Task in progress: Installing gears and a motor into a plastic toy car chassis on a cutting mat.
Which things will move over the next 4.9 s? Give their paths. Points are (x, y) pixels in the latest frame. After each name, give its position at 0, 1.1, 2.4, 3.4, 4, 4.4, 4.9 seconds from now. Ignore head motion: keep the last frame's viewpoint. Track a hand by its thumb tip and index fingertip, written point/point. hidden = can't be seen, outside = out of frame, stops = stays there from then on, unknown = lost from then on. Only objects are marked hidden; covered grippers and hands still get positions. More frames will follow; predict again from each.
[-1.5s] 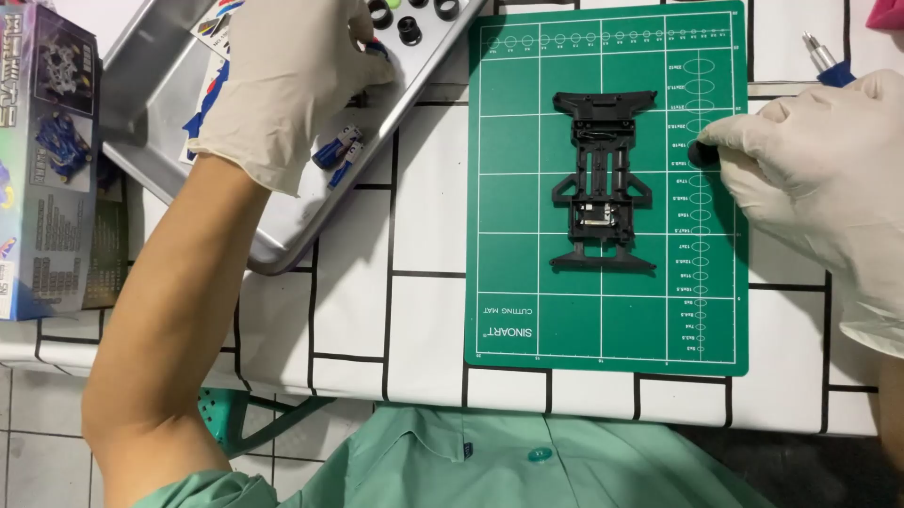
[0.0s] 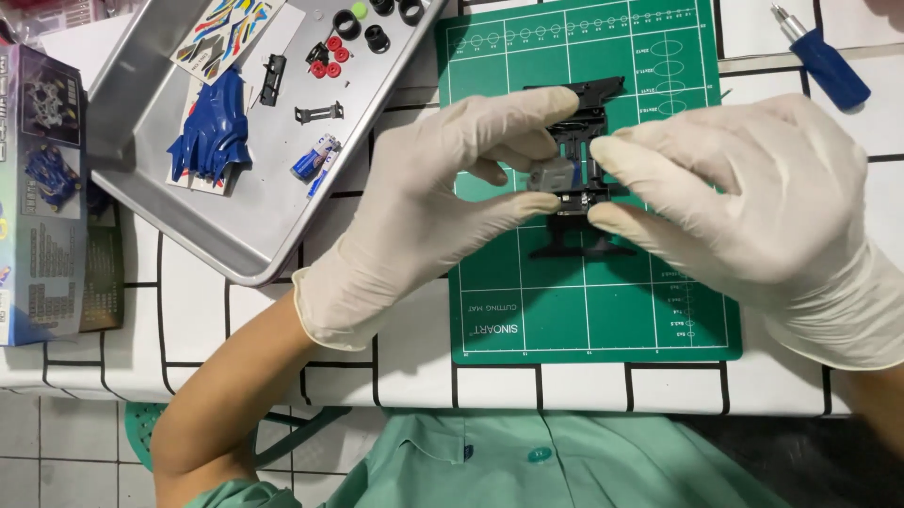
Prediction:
small grey motor with blue end cap: (557, 176) (631, 172) (643, 154) (605, 205) (583, 221) (581, 225) (575, 232)
left hand: (561, 203)/(563, 106) (344, 40)/(323, 15) (333, 34)/(340, 36) (545, 233)/(541, 206) (546, 241)/(536, 210) (545, 254)/(533, 216) (545, 242)/(530, 215)
right hand: (586, 192)/(604, 143) (639, 141)/(630, 148) (655, 136)/(644, 119) (607, 196)/(597, 176) (585, 244)/(580, 192) (582, 243)/(571, 196) (572, 262)/(554, 195)

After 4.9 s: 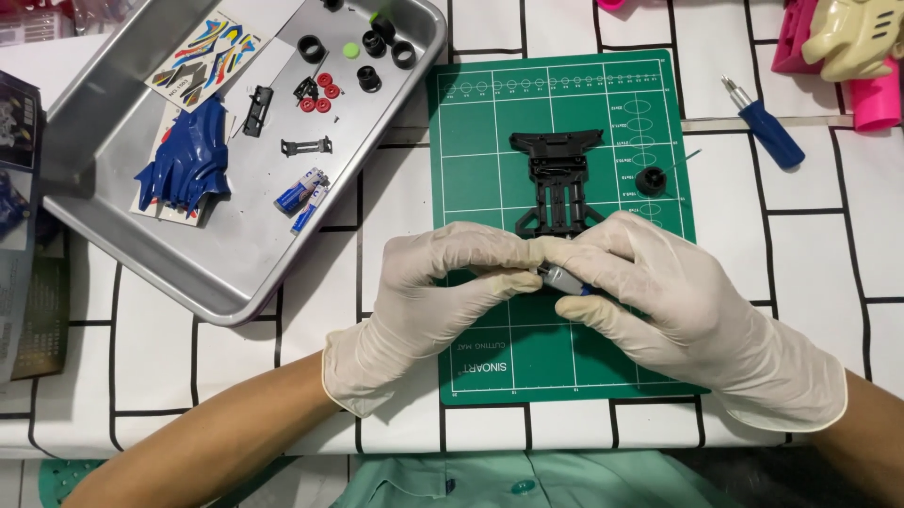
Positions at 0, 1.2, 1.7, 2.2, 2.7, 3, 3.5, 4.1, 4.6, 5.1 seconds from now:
small grey motor with blue end cap: (565, 279) (568, 263) (580, 265) (571, 283) (568, 297) (564, 306) (563, 304) (562, 308) (559, 312) (558, 315)
tiny white pinion gear: hidden hidden hidden (540, 288) (537, 298) (535, 306) (535, 304) (535, 309) stops
left hand: (536, 288)/(522, 261) (543, 288)/(533, 261) (534, 289)/(534, 266) (538, 294)/(534, 272) (538, 301)/(536, 286) (540, 306)/(534, 296) (542, 304)/(531, 298) (541, 309)/(530, 299) stops
right hand: (562, 308)/(545, 243) (568, 300)/(556, 230) (569, 282)/(567, 238) (571, 310)/(559, 263) (567, 300)/(557, 264) (574, 291)/(550, 270) (574, 288)/(549, 269) (568, 299)/(552, 271) (577, 297)/(546, 275) (578, 299)/(544, 280)

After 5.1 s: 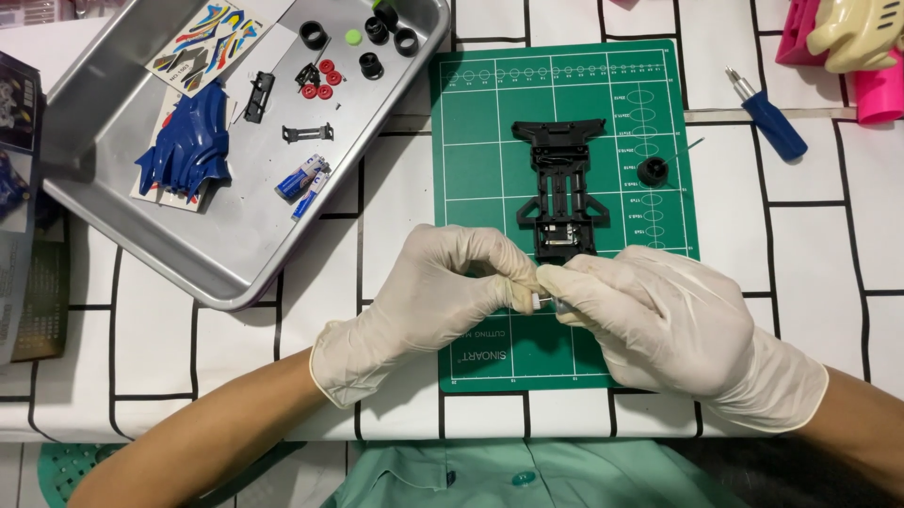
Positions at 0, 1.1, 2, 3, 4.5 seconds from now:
small grey motor with blue end cap: (562, 303) (556, 306) (555, 310) (575, 290) (575, 282)
tiny white pinion gear: (535, 301) (533, 305) (533, 310) (564, 303) (581, 297)
left hand: (546, 300)/(534, 293) (541, 303)/(527, 287) (530, 292)/(526, 288) (561, 348)/(582, 203) (543, 285)/(577, 239)
right hand: (583, 288)/(549, 268) (558, 301)/(545, 272) (552, 308)/(542, 279) (565, 291)/(562, 261) (571, 291)/(557, 253)

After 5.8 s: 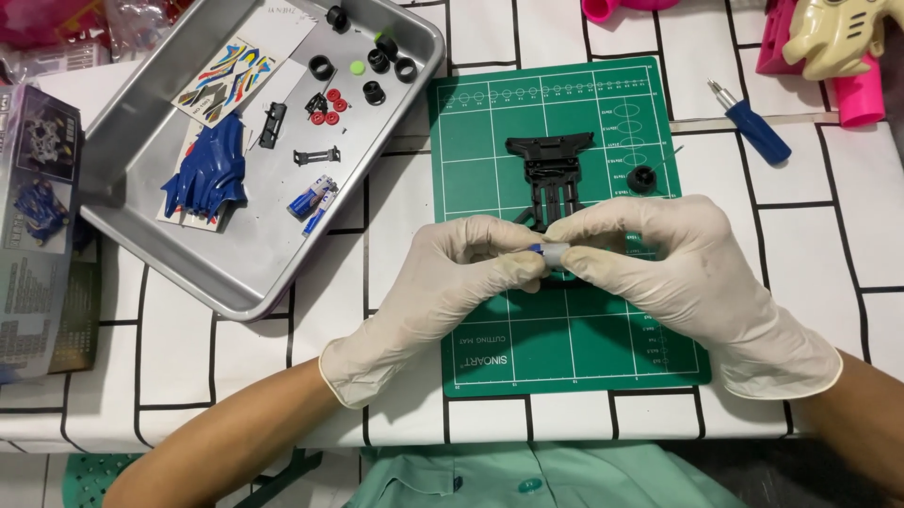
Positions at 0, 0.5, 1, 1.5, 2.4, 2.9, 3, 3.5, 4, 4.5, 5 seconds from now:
black plastic toy car chassis: (555, 202) (555, 202) (555, 202) (555, 202) (554, 212) (558, 213) (559, 214) (558, 213) (562, 216) stops
left hand: (538, 264)/(545, 252) (539, 261)/(546, 247) (548, 273)/(553, 234) (529, 240)/(542, 208) (539, 249)/(547, 223) (551, 252)/(557, 226) (550, 252)/(553, 229) (552, 250)/(548, 237) (539, 246)/(548, 223) (552, 253)/(556, 233) (552, 253)/(555, 234)
right hand: (562, 261)/(554, 233) (575, 241)/(560, 238) (575, 261)/(564, 240) (563, 241)/(561, 231) (551, 243)/(546, 243) (551, 255)/(544, 250) (554, 254)/(545, 249) (552, 248)/(551, 252) (567, 253)/(552, 248) stops

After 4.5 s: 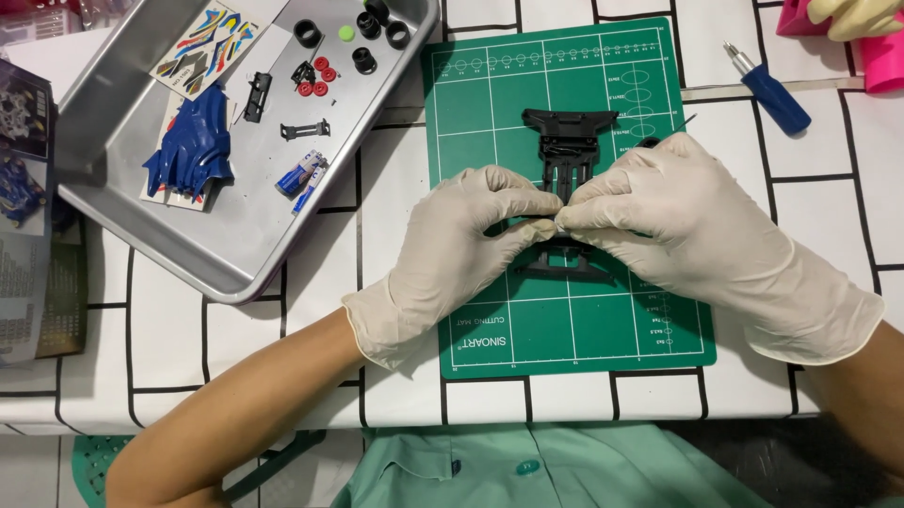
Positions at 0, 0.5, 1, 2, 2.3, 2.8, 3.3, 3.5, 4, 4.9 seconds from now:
small black clip with metal contact: (304, 73) (304, 73) (304, 73) (304, 73) (304, 73) (304, 73) (304, 73) (304, 73) (304, 73) (310, 51)
left hand: (554, 229)/(558, 207) (554, 229)/(558, 209) (555, 229)/(559, 204) (560, 231)/(560, 211) (558, 228)/(560, 211) (556, 228)/(557, 215) (554, 229)/(558, 213) (551, 230)/(553, 212) (557, 238)/(557, 215) (299, 89)/(316, 56)

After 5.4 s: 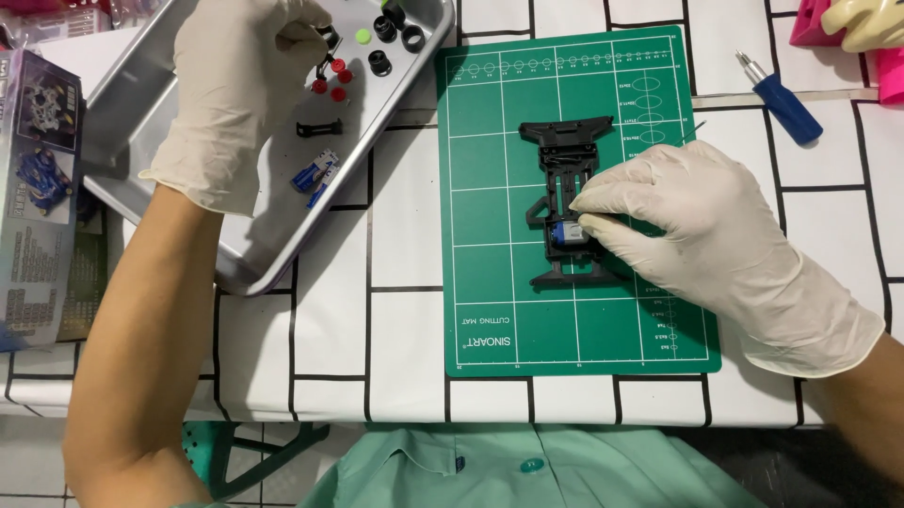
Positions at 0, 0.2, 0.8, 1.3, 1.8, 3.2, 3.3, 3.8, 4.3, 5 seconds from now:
small grey motor with blue end cap: (569, 233) (575, 230) (575, 230) (575, 230) (575, 230) (575, 230) (575, 230) (575, 230) (560, 287) (552, 289)
black plastic toy car chassis: (571, 202) (571, 202) (571, 202) (571, 202) (574, 200) (566, 251) (566, 252) (567, 255) (564, 255) (559, 254)
small black clip with metal contact: (328, 38) (372, 65) (571, 183) (593, 173) hidden (560, 195) (560, 196) (559, 203) hidden hidden
left hand: (294, 46)/(322, 21) (321, 35)/(360, 19) (550, 203)/(577, 152) (578, 206)/(579, 145) (573, 292)/(575, 210) (546, 193)/(542, 156) (549, 193)/(541, 155) (546, 202)/(532, 172) (545, 202)/(534, 179) (540, 204)/(529, 182)
right hand: (579, 216)/(582, 209) (587, 202)/(581, 195) (587, 213)/(595, 175) (605, 199)/(601, 140) (612, 175)/(613, 172) (572, 191)/(563, 181) (572, 188)/(563, 183) (571, 186)/(559, 194) (571, 189)/(563, 194) (563, 182)/(555, 197)

